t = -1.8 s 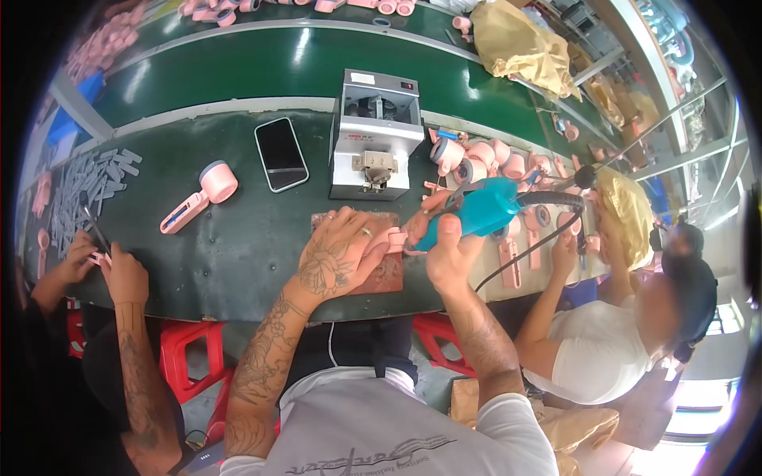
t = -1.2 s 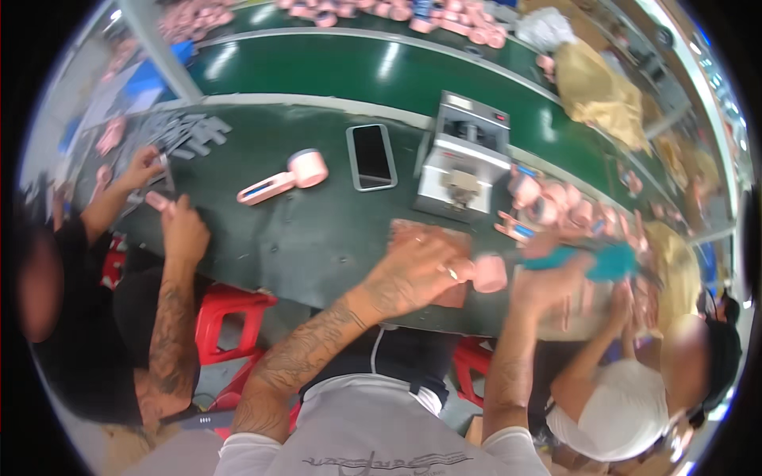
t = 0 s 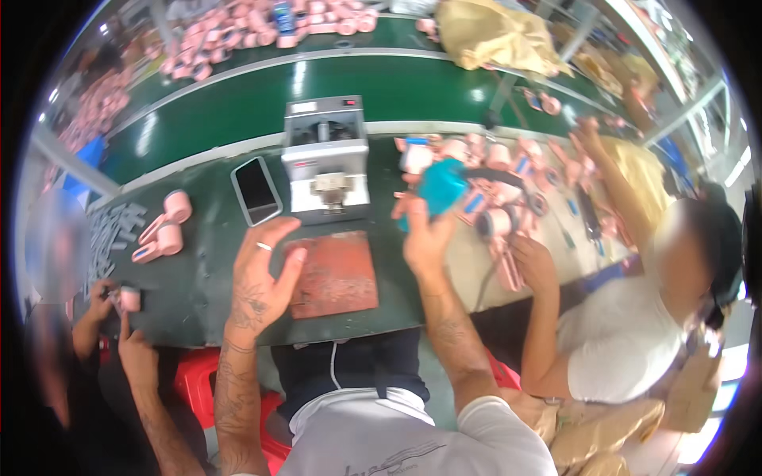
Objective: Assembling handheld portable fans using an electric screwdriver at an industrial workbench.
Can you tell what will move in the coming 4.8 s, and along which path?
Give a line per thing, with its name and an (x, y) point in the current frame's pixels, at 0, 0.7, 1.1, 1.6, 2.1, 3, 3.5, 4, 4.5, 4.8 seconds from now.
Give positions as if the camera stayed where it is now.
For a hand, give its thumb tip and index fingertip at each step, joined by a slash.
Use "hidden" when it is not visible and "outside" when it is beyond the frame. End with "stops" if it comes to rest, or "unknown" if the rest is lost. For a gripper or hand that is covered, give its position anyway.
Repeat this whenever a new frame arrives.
teal electric screwdriver: (438, 190) (505, 330) (490, 303) (450, 288) (385, 155) (398, 170) (401, 186) (396, 186) (362, 150) (361, 154)
pink handheld fan: (499, 239) (489, 233) (426, 269) (363, 263) (353, 266) (353, 252) (352, 256) (349, 253) (343, 259) (340, 259)
left hand: (294, 251)/(290, 224) (504, 280)/(509, 262) (412, 285)/(417, 276) (364, 283)/(357, 266) (360, 272)/(358, 257) (364, 271)/(348, 248) (362, 272)/(345, 251) (363, 272)/(344, 252) (351, 266)/(345, 248) (350, 268)/(345, 248)
right hand: (412, 198)/(412, 180) (486, 348)/(482, 305) (464, 317)/(460, 274) (435, 305)/(417, 267) (350, 163)/(347, 153) (357, 180)/(351, 175) (364, 200)/(364, 190) (359, 205)/(363, 203) (327, 162)/(334, 152) (337, 166)/(337, 163)

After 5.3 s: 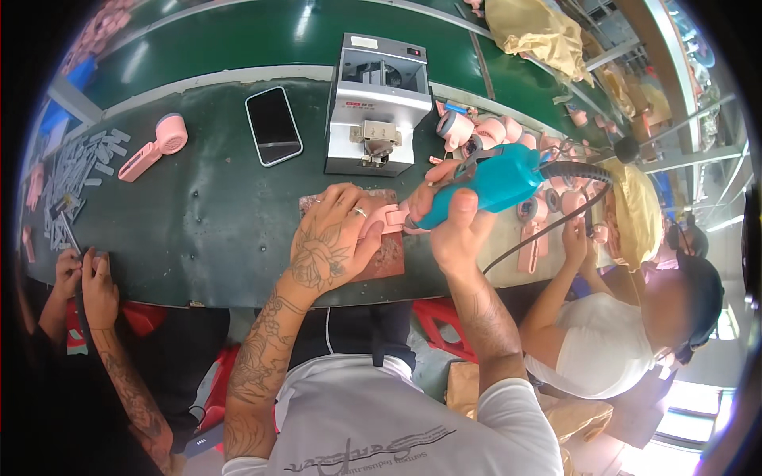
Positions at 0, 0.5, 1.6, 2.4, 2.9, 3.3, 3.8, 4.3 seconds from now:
teal electric screwdriver: (491, 183) (487, 188) (496, 316) (519, 323) (510, 274) (493, 122) (449, 114) (478, 165)
pink handheld fan: (394, 218) (400, 210) (80, 267) stops
pink handheld fan: hidden hidden (536, 209) (509, 219) (423, 235) (401, 228) (392, 221) (397, 224)
left hand: (377, 230)/(371, 212) (376, 225)/(376, 202) (503, 252)/(505, 238) (510, 257)/(511, 248) (408, 248)/(413, 228) (392, 240)/(386, 211) (390, 238)/(378, 210) (391, 240)/(375, 217)
right hand: (463, 198)/(432, 175) (452, 207)/(425, 187) (480, 342)/(455, 299) (508, 348)/(477, 303) (499, 293)/(468, 257) (464, 125)/(430, 106) (411, 118)/(398, 119) (433, 170)/(421, 162)

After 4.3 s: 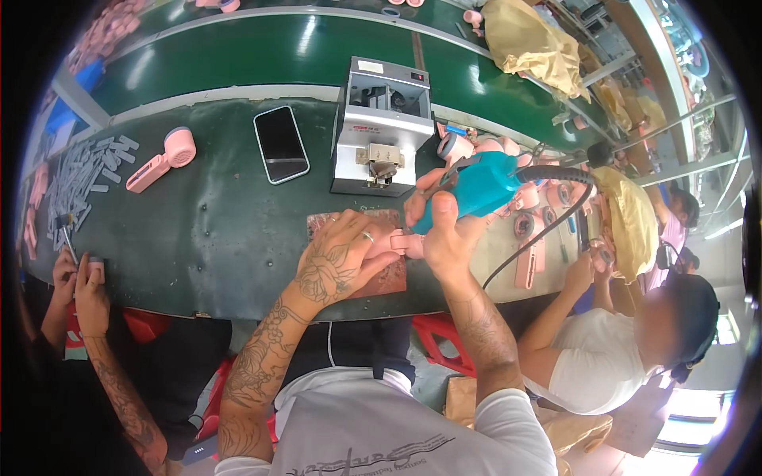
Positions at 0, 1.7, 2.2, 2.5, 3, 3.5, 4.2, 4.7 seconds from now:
teal electric screwdriver: (476, 188) (444, 126) (494, 206) (483, 214) (471, 212) (505, 330) (515, 346) (523, 227)
pink handheld fan: (399, 243) (400, 242) (398, 240) (397, 242) (384, 249) (187, 194) (193, 213) (193, 213)
pink handheld fan: hidden hidden hidden hidden hidden (505, 248) (506, 244) (411, 247)
left hand: (393, 258)/(378, 236) (385, 254)/(381, 232) (384, 254)/(386, 226) (381, 254)/(385, 230) (378, 261)/(385, 239) (190, 216)/(183, 202) (485, 259)/(477, 244) (385, 253)/(381, 238)
right hand: (434, 193)/(422, 184) (396, 125)/(397, 128) (450, 211)/(432, 195) (446, 223)/(428, 206) (449, 229)/(427, 214) (492, 357)/(456, 316) (498, 371)/(470, 331) (505, 244)/(461, 200)

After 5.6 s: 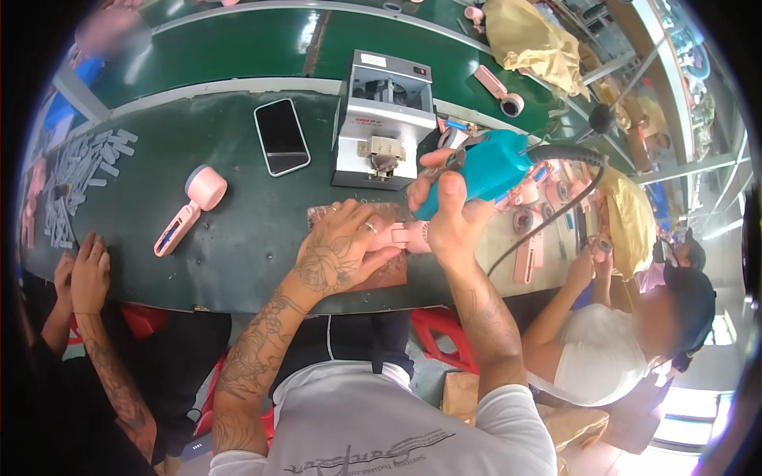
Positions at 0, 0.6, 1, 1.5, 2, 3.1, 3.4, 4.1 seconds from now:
teal electric screwdriver: (483, 171) (468, 185) (462, 176) (445, 138) (496, 199) (532, 298) (483, 306) (511, 335)
pink handheld fan: (400, 236) (401, 238) (397, 235) (395, 240) (397, 236) (348, 254) (173, 225) (90, 268)
pink handheld fan: hidden hidden hidden hidden hidden hidden (503, 231) (483, 231)
left hand: (393, 252)/(379, 228) (392, 256)/(378, 230) (391, 253)/(376, 227) (384, 249)/(377, 223) (382, 248)/(383, 225) (324, 266)/(326, 251) (232, 243)/(222, 217) (465, 266)/(468, 242)
right hand: (444, 172)/(427, 160) (429, 189)/(418, 184) (432, 183)/(419, 181) (404, 136)/(398, 132) (461, 205)/(439, 184) (548, 314)/(492, 276) (469, 334)/(436, 294) (498, 361)/(466, 316)

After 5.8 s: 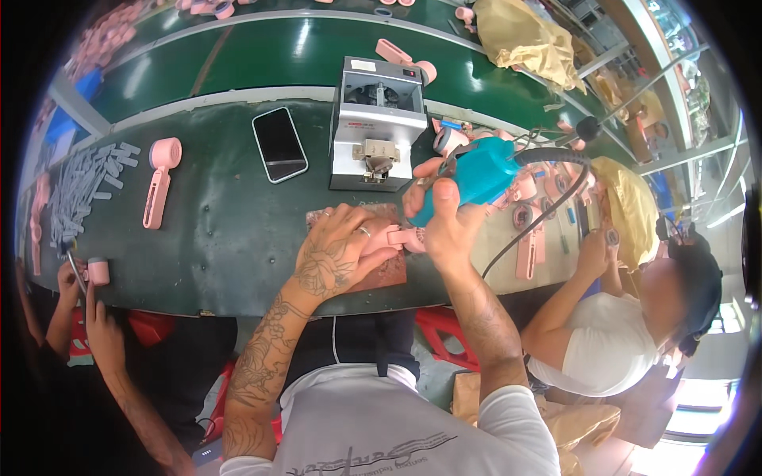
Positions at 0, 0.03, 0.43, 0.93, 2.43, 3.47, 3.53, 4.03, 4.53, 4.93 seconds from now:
teal electric screwdriver: (474, 176) (474, 176) (459, 179) (441, 120) (529, 296) (505, 328) (502, 325) (519, 279) (435, 105) (443, 138)
pink handheld fan: (398, 238) (398, 238) (395, 234) (392, 239) (369, 256) (96, 279) stops
pink handheld fan: hidden hidden hidden hidden hidden (483, 228) (483, 225) (413, 246) (397, 232) (395, 231)
left hand: (391, 255)/(388, 225) (391, 255)/(388, 225) (392, 255)/(373, 231) (387, 252)/(387, 225) (327, 259)/(334, 248) (491, 243)/(471, 233) (492, 242)/(469, 231) (396, 257)/(397, 240) (382, 234)/(386, 219) (382, 230)/(380, 222)
right hand: (436, 181)/(422, 172) (436, 181)/(421, 174) (424, 184)/(413, 186) (407, 119)/(398, 122) (514, 319)/(463, 276) (488, 355)/(458, 313) (487, 352)/(457, 310) (506, 297)/(466, 262) (400, 106)/(389, 111) (403, 139)/(394, 142)

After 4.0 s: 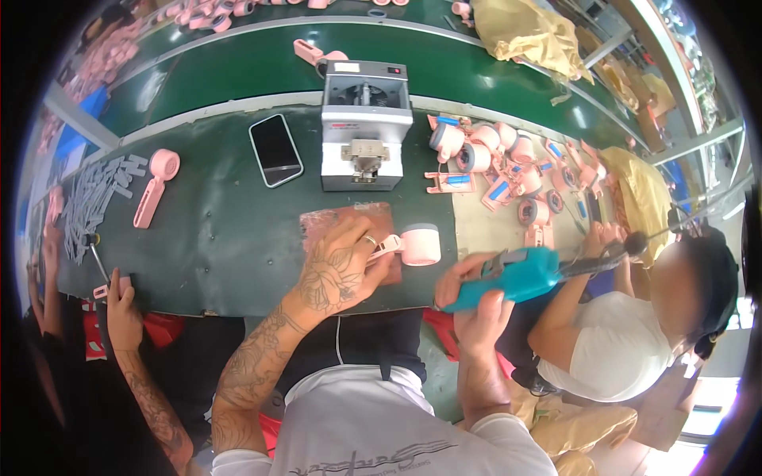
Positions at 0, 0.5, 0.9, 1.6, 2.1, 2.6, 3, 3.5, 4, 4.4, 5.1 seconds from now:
teal electric screwdriver: (510, 277) (409, 101) (420, 134) (434, 168) (405, 114) (462, 184) (457, 201) (494, 260) (494, 310) (479, 314) (491, 318)
pink handheld fan: (402, 246) (388, 232) (386, 232) (387, 232) (389, 232) (387, 230) (387, 233) (388, 270) (207, 238) (189, 229) (177, 188)
left hand: (386, 257)/(386, 240) (373, 235)/(377, 220) (372, 231)/(372, 223) (373, 232)/(371, 223) (375, 233)/(376, 227) (374, 232)/(373, 223) (373, 234)/(375, 223) (367, 279)/(367, 256) (203, 255)/(229, 265) (200, 244)/(206, 244) (207, 200)/(186, 191)
right hand: (492, 297)/(455, 261) (372, 106)/(367, 112) (378, 138)/(375, 142) (394, 173)/(392, 180) (370, 116)/(371, 119) (418, 191)/(408, 179) (412, 207)/(407, 201) (466, 276)/(432, 243) (487, 336)/(449, 300) (468, 343)/(434, 304) (470, 348)/(443, 303)

